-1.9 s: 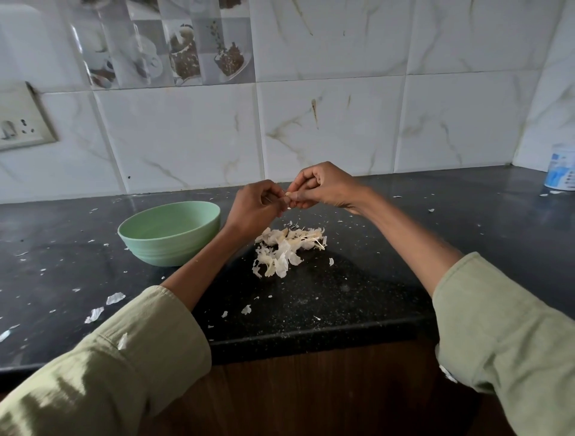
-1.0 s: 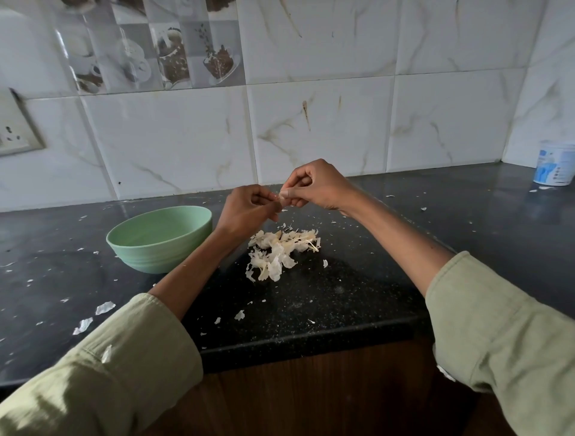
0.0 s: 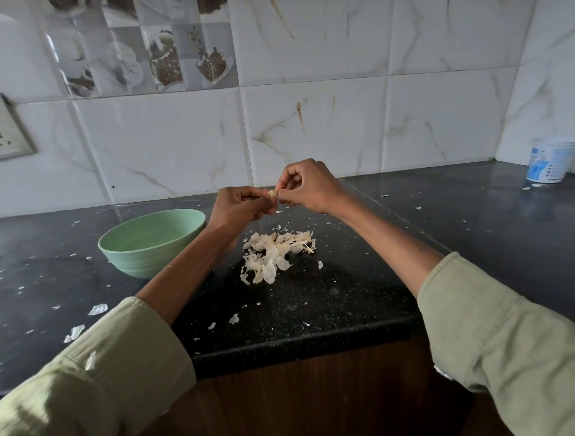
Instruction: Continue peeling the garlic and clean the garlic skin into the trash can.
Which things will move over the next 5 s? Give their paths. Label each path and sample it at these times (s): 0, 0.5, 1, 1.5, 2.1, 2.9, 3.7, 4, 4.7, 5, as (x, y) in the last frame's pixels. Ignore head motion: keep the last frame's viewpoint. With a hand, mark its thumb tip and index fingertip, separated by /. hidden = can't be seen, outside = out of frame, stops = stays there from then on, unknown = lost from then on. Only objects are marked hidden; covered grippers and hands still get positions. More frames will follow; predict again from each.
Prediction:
left hand: (274, 201)/(271, 201) (273, 203)/(271, 200) (275, 206)/(274, 212) (271, 202)/(269, 204) (274, 198)/(278, 204) (267, 202)/(279, 209) (272, 193)/(273, 201) (265, 193)/(271, 203) (271, 188)/(275, 202) (279, 193)/(274, 199)
right hand: (275, 197)/(281, 194) (276, 202)/(283, 190) (269, 198)/(272, 197) (269, 187)/(272, 191) (278, 188)/(277, 189) (284, 188)/(277, 185) (280, 194)/(276, 188) (276, 195)/(276, 190) (282, 187)/(280, 183) (282, 190)/(283, 188)

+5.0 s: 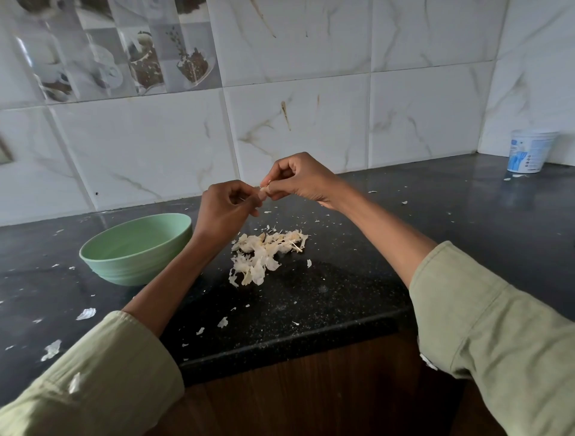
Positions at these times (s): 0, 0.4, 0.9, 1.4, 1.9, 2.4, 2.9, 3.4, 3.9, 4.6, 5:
small garlic clove: (263, 190) (259, 191) (259, 191) (252, 187) (252, 187) (255, 189) (256, 186) (256, 187) (255, 178) (254, 175) (272, 187)
left hand: (265, 193)/(260, 199) (261, 190)/(255, 198) (260, 192)/(257, 190) (252, 186)/(248, 192) (250, 181)/(251, 193) (262, 192)/(255, 191) (257, 188)/(255, 198) (249, 189)/(252, 195) (259, 187)/(258, 196) (253, 176)/(251, 181) (253, 201)/(264, 196)
right hand: (268, 190)/(269, 188) (262, 191)/(264, 185) (265, 187)/(264, 182) (256, 184)/(258, 196) (254, 179)/(260, 195) (259, 181)/(271, 198) (252, 171)/(273, 196) (257, 172)/(267, 195) (259, 180)/(254, 181) (254, 176)/(261, 192) (270, 187)/(273, 189)

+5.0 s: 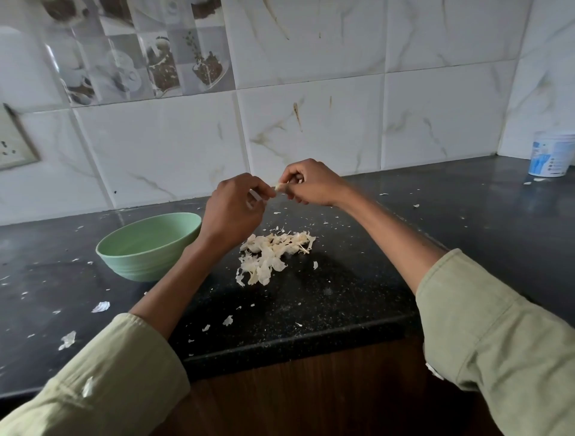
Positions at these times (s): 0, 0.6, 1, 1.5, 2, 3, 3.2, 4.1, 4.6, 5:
small garlic clove: hidden hidden hidden hidden (278, 215) (267, 204) stops
left hand: (261, 202)/(273, 197) (229, 184)/(233, 183) (198, 209)/(201, 214) (234, 185)/(242, 192) (268, 212)/(269, 213) (265, 202)/(265, 209) (270, 205)/(268, 211) (272, 205)/(267, 209) (265, 207)/(265, 207) (270, 208)/(266, 208)
right hand: (279, 188)/(282, 190) (263, 199)/(266, 212) (269, 236)/(273, 233) (270, 237)/(270, 234) (280, 220)/(278, 215) (279, 211)/(282, 216) (280, 223)/(283, 203) (275, 214)/(273, 202) (289, 217)/(282, 215) (290, 218)/(280, 216)

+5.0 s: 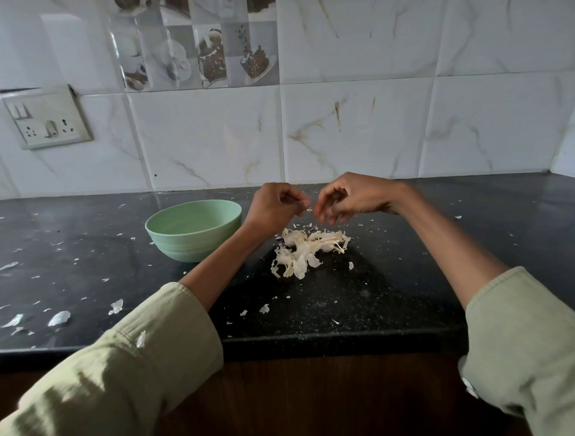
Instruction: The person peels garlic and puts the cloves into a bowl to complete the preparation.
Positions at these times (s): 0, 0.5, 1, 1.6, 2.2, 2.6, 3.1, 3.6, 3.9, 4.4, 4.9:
small garlic clove: (305, 203) (310, 198) (300, 206) (306, 196) (305, 192) (307, 191) (310, 189) (305, 193) stops
left hand: (307, 204)/(303, 204) (304, 202)/(303, 201) (296, 208)/(299, 206) (308, 200)/(302, 201) (303, 197)/(303, 199) (300, 196)/(302, 197) (299, 193)/(304, 198) (307, 196)/(303, 200) (308, 195)/(304, 199) (304, 197)/(305, 198) (309, 198)/(308, 206)
right hand: (326, 216)/(317, 213) (318, 199)/(318, 195) (327, 178)/(327, 178) (314, 198)/(314, 193) (310, 193)/(310, 189) (312, 193)/(310, 189) (314, 187)/(313, 186) (309, 193)/(308, 189) (312, 191)/(310, 188) (313, 188)/(311, 186) (310, 196)/(311, 193)

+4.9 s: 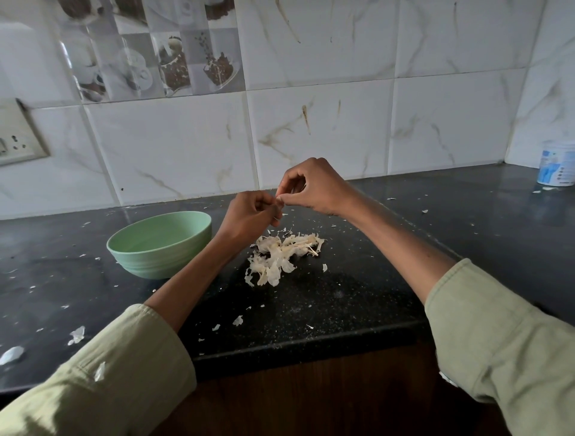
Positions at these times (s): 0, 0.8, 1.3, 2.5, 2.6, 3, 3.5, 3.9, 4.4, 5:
left hand: (281, 203)/(280, 211) (278, 206)/(283, 206) (276, 208)/(283, 209) (274, 202)/(277, 203) (276, 200)/(277, 204) (278, 201)/(277, 206) (276, 199)/(275, 207) (283, 202)/(279, 210) (266, 204)/(275, 212) (277, 196)/(277, 205)
right hand: (281, 201)/(282, 198) (283, 194)/(286, 196) (283, 191)/(287, 196) (283, 207)/(293, 211) (288, 215)/(295, 218) (287, 221)/(294, 207) (293, 226)/(300, 209) (278, 209)/(285, 199) (276, 202)/(282, 199) (283, 194)/(281, 197)

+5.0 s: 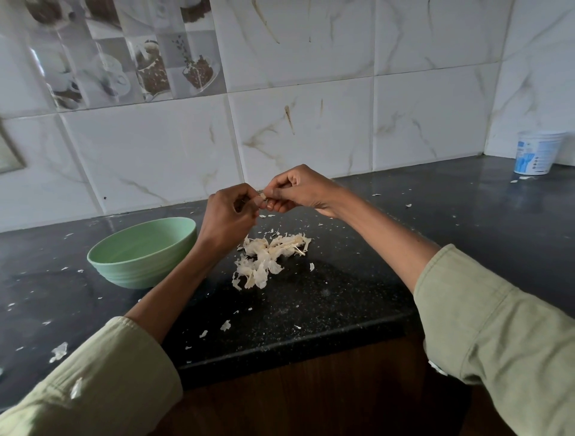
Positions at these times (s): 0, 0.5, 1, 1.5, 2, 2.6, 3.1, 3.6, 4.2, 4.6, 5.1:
green plastic bowl: (142, 252) (142, 252) (142, 252) (142, 252) (142, 252) (142, 252) (142, 252) (142, 252) (132, 253) (139, 249) (153, 239)
garlic clove with loose papery skin: hidden hidden hidden hidden hidden hidden hidden hidden (262, 235) (267, 225) (270, 215)
left hand: (261, 198)/(262, 207) (254, 195)/(259, 203) (273, 203)/(268, 221) (270, 200)/(263, 202) (268, 204)/(266, 210) (272, 218)/(268, 213) (264, 202)/(259, 196) (178, 202)/(179, 201) (196, 220)/(190, 216) (200, 217)/(201, 210) (236, 202)/(231, 198)
right hand: (268, 195)/(266, 198) (275, 192)/(271, 187) (276, 199)/(270, 192) (274, 201)/(270, 193) (272, 201)/(268, 190) (275, 196)/(273, 191) (266, 195)/(267, 196) (268, 230)/(270, 226) (258, 228)/(258, 224) (266, 218)/(261, 216) (270, 205)/(272, 206)

